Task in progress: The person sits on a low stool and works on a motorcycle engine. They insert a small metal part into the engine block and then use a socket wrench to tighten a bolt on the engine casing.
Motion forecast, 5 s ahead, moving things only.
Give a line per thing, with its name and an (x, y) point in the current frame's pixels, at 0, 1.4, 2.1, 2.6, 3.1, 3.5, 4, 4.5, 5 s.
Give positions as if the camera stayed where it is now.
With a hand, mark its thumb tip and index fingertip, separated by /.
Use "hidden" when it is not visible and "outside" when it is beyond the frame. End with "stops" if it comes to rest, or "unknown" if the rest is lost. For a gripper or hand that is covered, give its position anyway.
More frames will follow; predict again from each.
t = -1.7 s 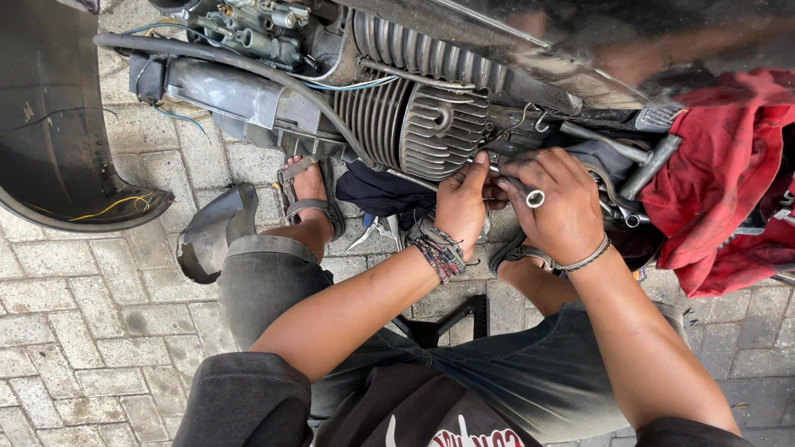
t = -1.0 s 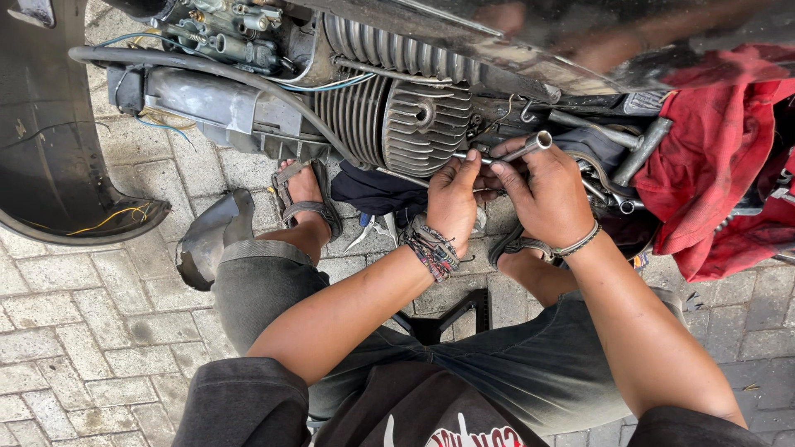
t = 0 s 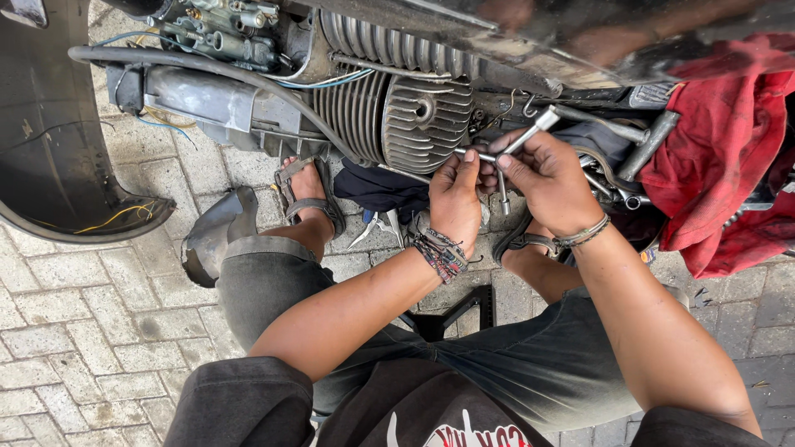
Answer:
left hand: (472, 150)/(486, 161) (478, 147)/(488, 161) (482, 146)/(487, 165) (481, 142)/(489, 132) (479, 141)/(494, 131) (483, 144)/(501, 146) (480, 146)/(500, 151) stops
right hand: (495, 155)/(488, 146) (504, 156)/(510, 155) (508, 182)/(503, 140) (495, 172)/(499, 153) (495, 165)/(498, 153) (498, 161)/(499, 151) (495, 162)/(489, 151) (502, 147)/(490, 151) (493, 161)/(490, 149)

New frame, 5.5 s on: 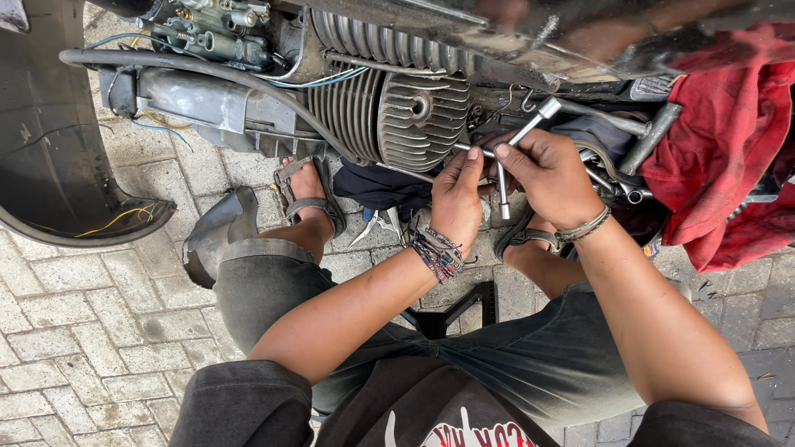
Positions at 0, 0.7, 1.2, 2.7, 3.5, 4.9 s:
right hand: (503, 147)/(491, 144) (491, 161)/(481, 150) (496, 151)/(482, 143) (493, 156)/(484, 144) (488, 151)/(473, 143) (485, 159)/(473, 151)

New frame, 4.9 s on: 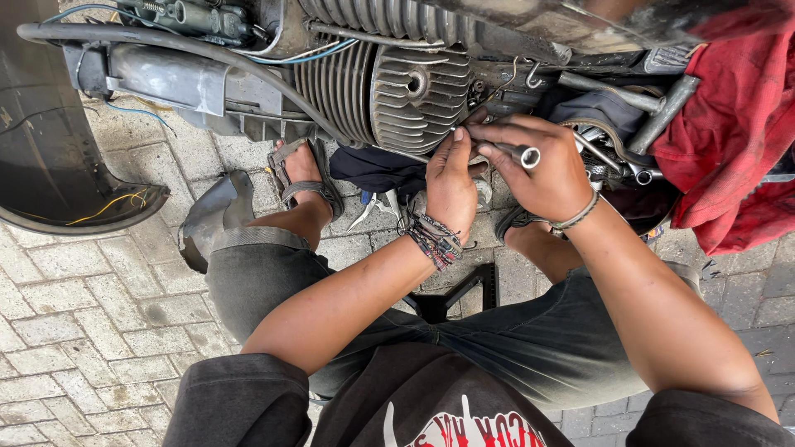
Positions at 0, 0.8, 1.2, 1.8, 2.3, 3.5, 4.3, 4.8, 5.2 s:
left hand: (464, 125)/(485, 122) (472, 131)/(492, 143) (467, 131)/(485, 150) (467, 131)/(488, 130) (485, 125)/(471, 147) (484, 119)/(497, 124) (486, 120)/(500, 116) (489, 121)/(502, 121) (479, 119)/(497, 120)
right hand: (486, 140)/(473, 131) (496, 130)/(481, 121) (483, 139)/(467, 122) (482, 137)/(469, 126) (525, 128)/(522, 133) (510, 213)/(479, 180) (542, 105)/(536, 99) (529, 105)/(545, 106) (504, 133)/(519, 125)

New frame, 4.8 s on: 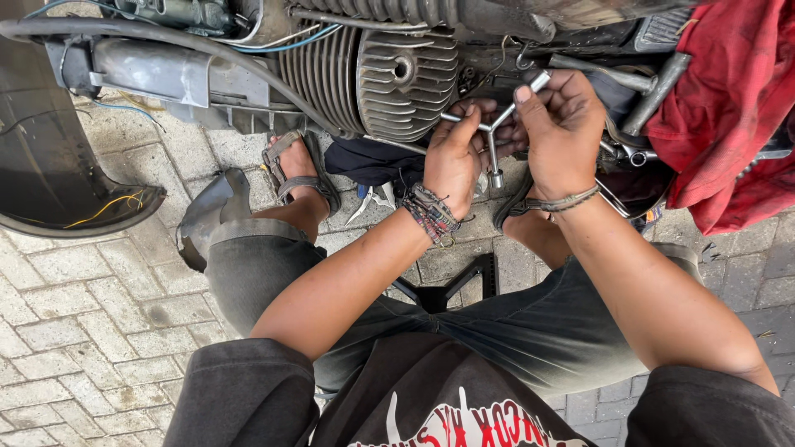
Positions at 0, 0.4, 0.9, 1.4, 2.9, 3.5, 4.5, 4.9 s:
left hand: (477, 105)/(491, 105) (467, 103)/(486, 104) (465, 106)/(490, 107) (467, 100)/(492, 95) (459, 98)/(498, 102) (459, 94)/(481, 111) (459, 91)/(486, 108) (453, 96)/(479, 98)
right hand: (516, 87)/(532, 87) (492, 116)/(506, 107) (537, 111)/(535, 90) (505, 148)/(490, 131) (531, 87)/(544, 82) (539, 78)/(530, 91) (515, 74)/(515, 113) (473, 140)/(478, 157)

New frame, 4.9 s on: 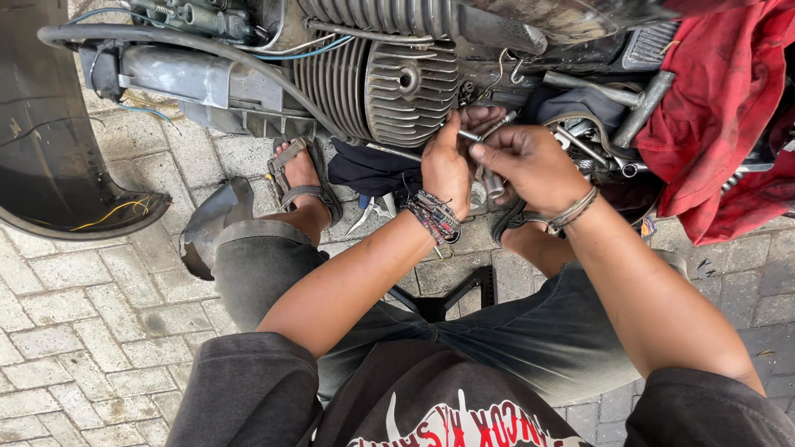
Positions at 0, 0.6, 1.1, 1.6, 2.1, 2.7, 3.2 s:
Y-shaped chrome socket wrench: (482, 140) (481, 137) (476, 194) (474, 195) (468, 204) (457, 204) (448, 197)
left hand: (454, 108)/(479, 110) (465, 112)/(490, 105) (483, 168)/(498, 191) (495, 190)/(488, 218) (481, 182)/(488, 211) (463, 170)/(464, 200) (452, 169)/(454, 195)
right hand: (473, 148)/(478, 165) (488, 138)/(483, 131) (477, 139)/(467, 126) (451, 140)/(434, 122) (479, 167)/(467, 155) (461, 154)/(443, 124) (443, 145)/(431, 120)

